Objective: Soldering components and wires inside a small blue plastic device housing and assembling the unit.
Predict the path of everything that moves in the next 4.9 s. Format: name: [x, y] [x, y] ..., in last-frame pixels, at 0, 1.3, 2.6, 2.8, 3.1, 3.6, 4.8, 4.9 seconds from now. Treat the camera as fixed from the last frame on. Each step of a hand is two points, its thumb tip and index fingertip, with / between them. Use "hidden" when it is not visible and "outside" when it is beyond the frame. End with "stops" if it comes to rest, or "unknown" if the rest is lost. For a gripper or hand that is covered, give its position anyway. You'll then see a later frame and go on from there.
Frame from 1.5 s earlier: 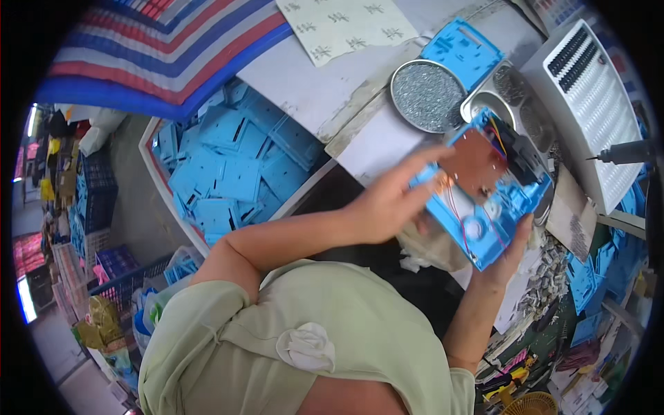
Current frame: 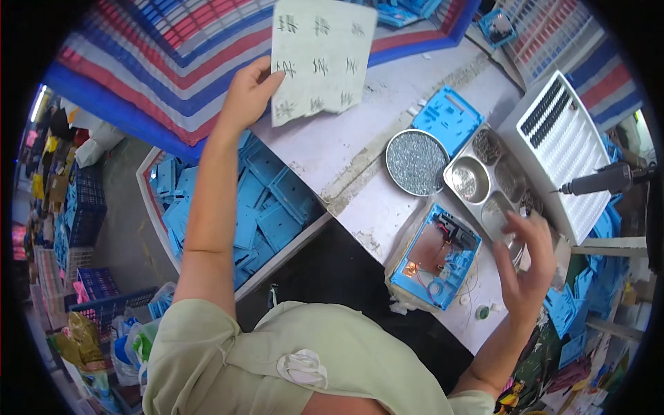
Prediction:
white sheet with handwritten characters: [321, 60] [311, 237] [322, 267] [312, 261] [312, 261] [327, 198] [316, 167] [321, 172]
small paper scrap with one character: hidden hidden hidden hidden hidden hidden [386, 222] [380, 235]
left hand: [284, 77]/[290, 69] [345, 190]/[339, 175] [339, 252]/[345, 244] [339, 240]/[344, 234] [339, 239]/[345, 231] [285, 148]/[308, 132] [275, 182]/[293, 165] [279, 193]/[290, 175]
right hand: [496, 246]/[508, 211] [368, 207]/[365, 193] [374, 252]/[374, 235] [376, 247]/[378, 234] [387, 247]/[383, 239] [394, 228]/[390, 213] [371, 224]/[361, 213] [374, 233]/[359, 224]

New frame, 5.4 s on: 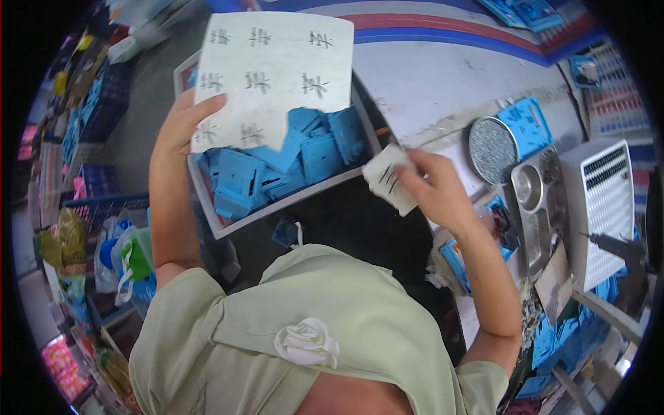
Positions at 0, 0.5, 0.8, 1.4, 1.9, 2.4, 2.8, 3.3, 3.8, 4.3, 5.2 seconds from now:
white sheet with handwritten characters: [268, 77] [192, 82] [380, 89] [486, 83] stops
small paper scrap with one character: [391, 179] [243, 119] [243, 119] [243, 119] [242, 125] hidden hidden hidden hidden hidden hidden
thin red and green wire pair: hidden hidden hidden hidden hidden hidden hidden hidden hidden [453, 313] [393, 254]
left hand: [217, 97]/[227, 85] [154, 131]/[161, 111] [316, 94]/[331, 81] [395, 85]/[386, 80] [240, 118]/[230, 116] [203, 115]/[195, 118] [346, 129]/[354, 107] [531, 106]/[534, 92] [518, 193]/[520, 188] [449, 296]/[469, 293] [413, 255]/[423, 249]
right hand: [390, 178]/[388, 171] [307, 188]/[306, 166] [402, 256]/[394, 225] [466, 296]/[470, 264] [462, 284]/[464, 251] [459, 292]/[463, 256] [457, 302]/[464, 267] [463, 325]/[476, 297] [483, 288]/[493, 280] [451, 328]/[480, 294] [425, 260]/[441, 255]

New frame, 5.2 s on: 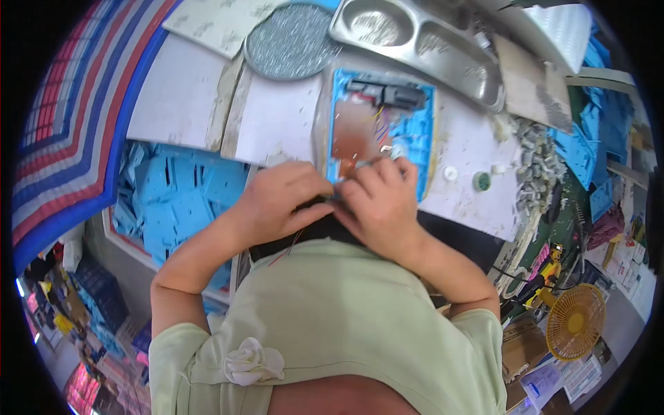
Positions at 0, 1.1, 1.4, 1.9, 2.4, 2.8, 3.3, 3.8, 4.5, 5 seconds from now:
thin red and green wire pair: [296, 239] [325, 208] [332, 200] [320, 211] [323, 199] [327, 217] stops
white plastic plunger button: hidden hidden hidden hidden hidden [497, 166] [506, 171] [421, 197] [418, 210] [463, 217]
small metal coil spring: hidden hidden hidden hidden hidden hidden hidden [394, 186] [409, 203] [440, 211]
left hand: [321, 217]/[322, 204] [327, 214]/[335, 203] [323, 206]/[331, 195] [317, 201]/[330, 191] [311, 204]/[323, 193] [443, 69]/[440, 60] [463, 65]/[470, 57] [389, 181]/[401, 188] [407, 198]/[412, 209] [406, 147]/[407, 137]

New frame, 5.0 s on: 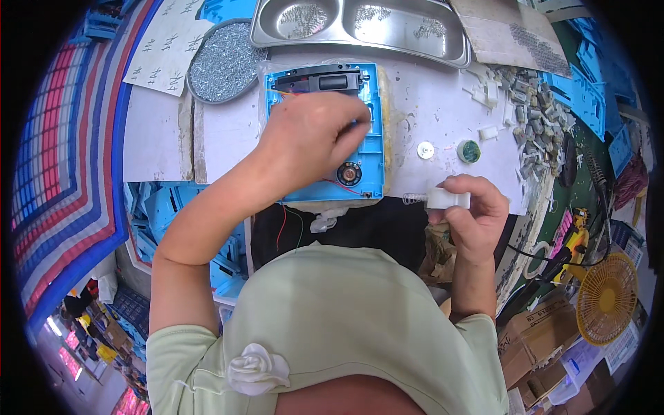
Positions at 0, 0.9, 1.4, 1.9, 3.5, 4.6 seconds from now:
white plastic plunger button: [447, 199] [362, 146] [352, 141] hidden [360, 144] [360, 144]
small metal coil spring: [413, 198] [341, 143] hidden hidden hidden hidden
small silver motor with white attachment: hidden hidden hidden [485, 132] [529, 151] [491, 150]
left hand: [363, 132]/[362, 121] [332, 134]/[325, 130] [322, 142]/[324, 127] [392, 163]/[392, 138] [503, 19]/[500, 13] [552, 55]/[548, 49]
right hand: [440, 214]/[442, 182] [376, 159]/[375, 138] [389, 151]/[386, 129] [487, 147]/[500, 131] [530, 166]/[529, 165] [488, 170]/[493, 142]

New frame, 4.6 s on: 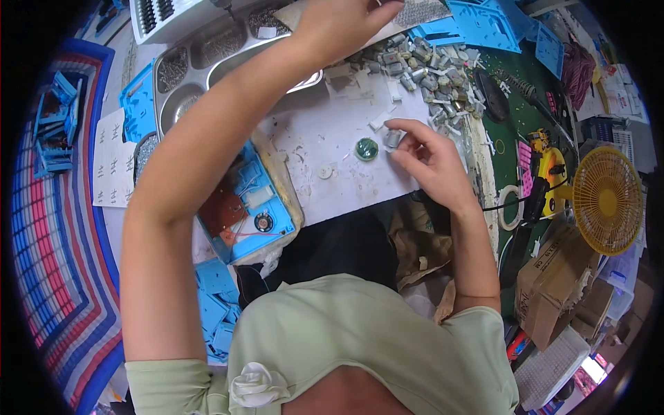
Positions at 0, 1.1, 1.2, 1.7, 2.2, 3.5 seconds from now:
small silver motor with white attachment: [391, 135] [297, 219] [295, 219] [292, 239] [277, 237] [273, 139]
left hand: [392, 10]/[387, 6] [293, 241]/[275, 218] [292, 241]/[273, 217] [281, 244]/[266, 238] [274, 247]/[259, 242] [268, 190]/[263, 180]
right hand: [398, 155]/[390, 127] [304, 232]/[284, 198] [302, 234]/[284, 196] [298, 249]/[281, 231] [293, 238]/[272, 231] [282, 152]/[275, 131]

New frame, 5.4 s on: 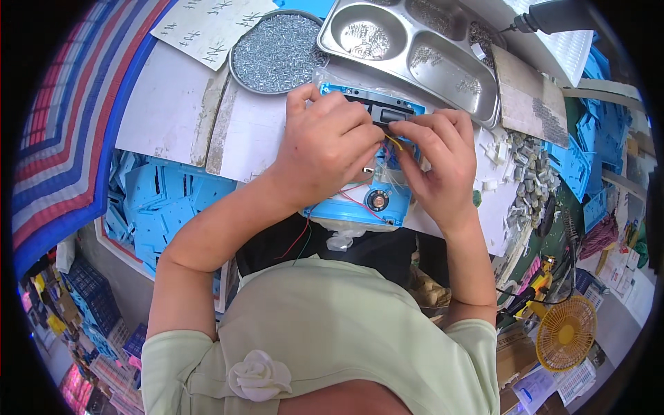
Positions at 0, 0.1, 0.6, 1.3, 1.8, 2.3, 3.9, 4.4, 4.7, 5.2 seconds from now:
black-handled soldering iron: [574, 245] [574, 245] [574, 245] [574, 245] [574, 245] [574, 245] [471, 223] [474, 227] [479, 225] [481, 214]
left hand: [370, 144]/[374, 136] [366, 144]/[371, 137] [351, 139]/[352, 131] [347, 127]/[346, 107] [393, 146]/[400, 138] [392, 152]/[398, 149] unknown
right hand: [402, 143]/[398, 125] [398, 144]/[394, 127] [378, 141]/[374, 128] [401, 151]/[411, 148] [407, 153]/[419, 149] [550, 256]/[553, 250] [428, 230]/[448, 217] [432, 235]/[452, 220] [438, 233]/[458, 219] [440, 221]/[462, 207]

